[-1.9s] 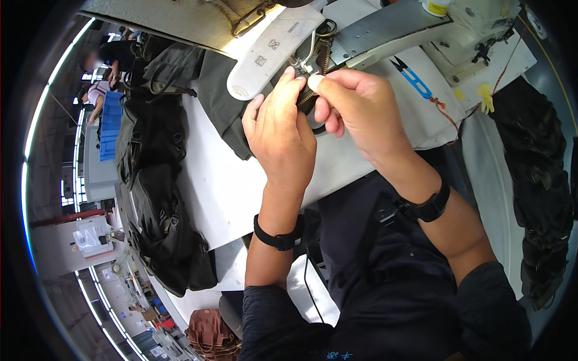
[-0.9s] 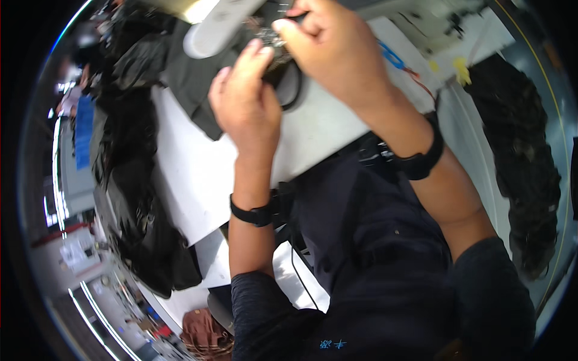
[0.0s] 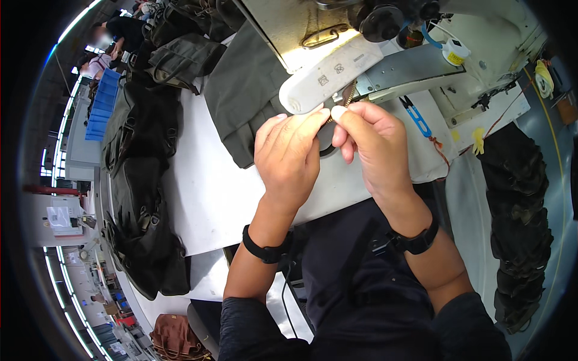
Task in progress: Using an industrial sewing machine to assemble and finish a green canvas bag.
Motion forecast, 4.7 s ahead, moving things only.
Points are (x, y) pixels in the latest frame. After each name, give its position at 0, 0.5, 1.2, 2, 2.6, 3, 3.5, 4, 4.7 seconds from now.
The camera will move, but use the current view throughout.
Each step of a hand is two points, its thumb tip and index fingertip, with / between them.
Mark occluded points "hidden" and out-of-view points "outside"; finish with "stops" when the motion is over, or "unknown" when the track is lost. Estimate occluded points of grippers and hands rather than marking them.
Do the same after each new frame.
left hand: (308, 129)/(322, 113) (307, 125)/(322, 110) (307, 124)/(321, 108) (316, 111)/(321, 104) (314, 105)/(320, 100) stops
right hand: (339, 110)/(337, 125) (352, 102)/(338, 116) (341, 103)/(333, 114) (343, 72)/(340, 87) (340, 74)/(340, 87) (338, 74)/(342, 89) (340, 76)/(338, 87) (342, 76)/(348, 91) (344, 76)/(347, 91)

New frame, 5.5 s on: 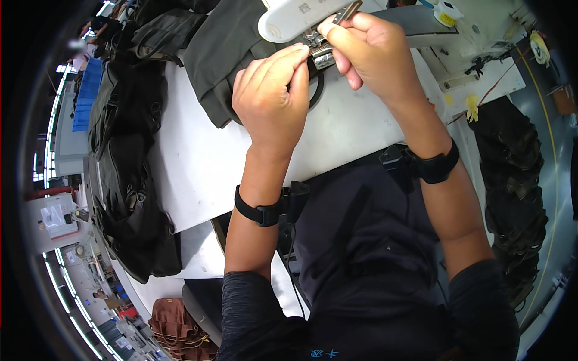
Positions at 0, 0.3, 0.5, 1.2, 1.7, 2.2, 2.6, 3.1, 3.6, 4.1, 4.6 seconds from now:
green canvas bag with zipper: (233, 56) (232, 57) (233, 60) (234, 60) (251, 69) (275, 141) (289, 151) (291, 152) (293, 154) stops
left hand: (298, 60)/(304, 55) (300, 60)/(305, 55) (300, 60)/(305, 53) (298, 59)/(303, 50) (281, 25)/(294, 7) (280, 69)/(272, 59) (292, 69)/(291, 50) (288, 64)/(287, 55) (294, 67)/(294, 59) (299, 73)/(296, 61) (308, 63)/(302, 44)
right hand: (325, 27)/(326, 41) (327, 28)/(328, 40) (328, 28)/(330, 40) (328, 30)/(326, 39) (335, 30)/(336, 45) (327, 30)/(326, 36) (352, 52)/(343, 46) (340, 90)/(314, 92) (326, 70)/(312, 85) (326, 74)/(318, 88) (340, 92)/(324, 86)

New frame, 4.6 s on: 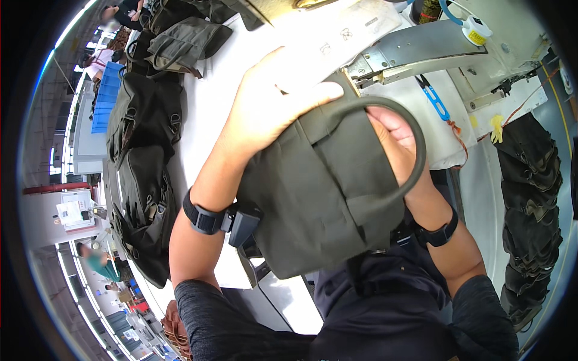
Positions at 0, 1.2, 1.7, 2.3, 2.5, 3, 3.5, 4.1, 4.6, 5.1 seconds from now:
green canvas bag with zipper: (318, 185) (318, 168) (313, 191) (320, 184) (319, 184) (314, 185) (310, 184) (312, 199) (317, 182) (319, 179)
left hand: (331, 88)/(324, 65) (340, 226)/(348, 198) (360, 216)/(370, 220) (367, 212)/(375, 217) (366, 213)/(374, 217) (368, 215)/(375, 218) (363, 218)/(368, 223) (401, 163)/(399, 123) (274, 197)/(276, 169) (369, 192)/(356, 143)
right hand: (364, 118)/(348, 110) (386, 207)/(388, 217) (388, 197)/(387, 225) (380, 201)/(375, 217) (384, 198)/(376, 220) (381, 202)/(378, 221) (375, 201)/(375, 223) (378, 199)/(378, 217) (377, 209)/(374, 229) (389, 212)/(384, 240)

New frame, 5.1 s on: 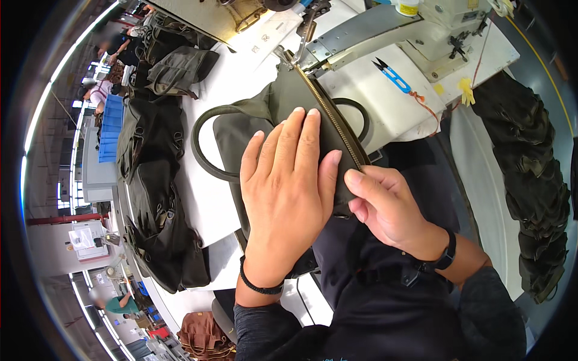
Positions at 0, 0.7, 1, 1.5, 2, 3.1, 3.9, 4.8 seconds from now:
green canvas bag with zipper: (287, 149) (277, 136) (270, 124) (269, 118) (250, 106) (256, 110) (243, 94) (243, 93)
left hand: (332, 154)/(310, 115) (318, 126)/(305, 90) (310, 109)/(298, 79) (309, 117)/(298, 83) (299, 96)/(293, 84) (297, 110)/(294, 94) (295, 96)/(293, 87) (289, 84)/(289, 78)
right hand: (355, 170)/(358, 198) (343, 148)/(354, 179) (333, 128)/(342, 157) (327, 120)/(336, 148) (309, 92)/(310, 115) (304, 83)/(308, 105) (306, 79)/(307, 97) (303, 47)/(305, 63)

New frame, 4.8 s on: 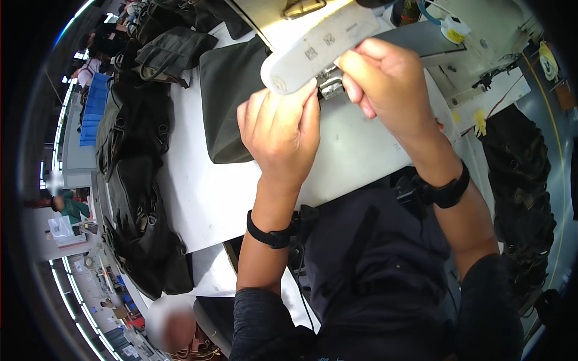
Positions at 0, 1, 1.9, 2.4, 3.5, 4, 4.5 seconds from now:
green canvas bag with zipper: (251, 95) (244, 108) (240, 94) (250, 112) (303, 172) (310, 179) (312, 184)
left hand: (308, 91)/(311, 84) (307, 82)/(311, 78) (317, 84)/(314, 84) (306, 80)/(306, 75) (298, 81)/(296, 81) (305, 83)/(296, 90) (298, 105)/(295, 103)
right hand: (338, 52)/(334, 71) (337, 52)/(349, 73) (353, 47)/(355, 64) (336, 49)/(346, 76) (350, 69)/(347, 83) (348, 103)/(345, 95) (336, 107)/(315, 104)

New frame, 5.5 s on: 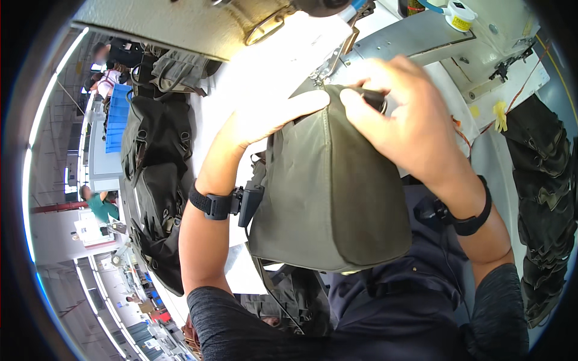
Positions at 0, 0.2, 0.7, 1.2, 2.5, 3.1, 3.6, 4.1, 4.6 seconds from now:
green canvas bag with zipper: (325, 180) (327, 170) (324, 169) (325, 170) (316, 166) (334, 166) stops
left hand: (318, 92)/(315, 65) (327, 93)/(321, 51) (331, 92)/(318, 45) (329, 98)/(322, 42) (305, 96)/(280, 76) (321, 96)/(285, 91) (331, 92)/(319, 48) (323, 93)/(319, 33) (337, 87)/(331, 29)
right hand: (354, 93)/(352, 88) (357, 69)/(355, 56) (351, 61)/(367, 63) (346, 61)/(365, 65) (360, 54)/(342, 63) (339, 69)/(335, 54) (345, 65)/(351, 58) (342, 69)/(355, 64) (341, 68)/(351, 62)

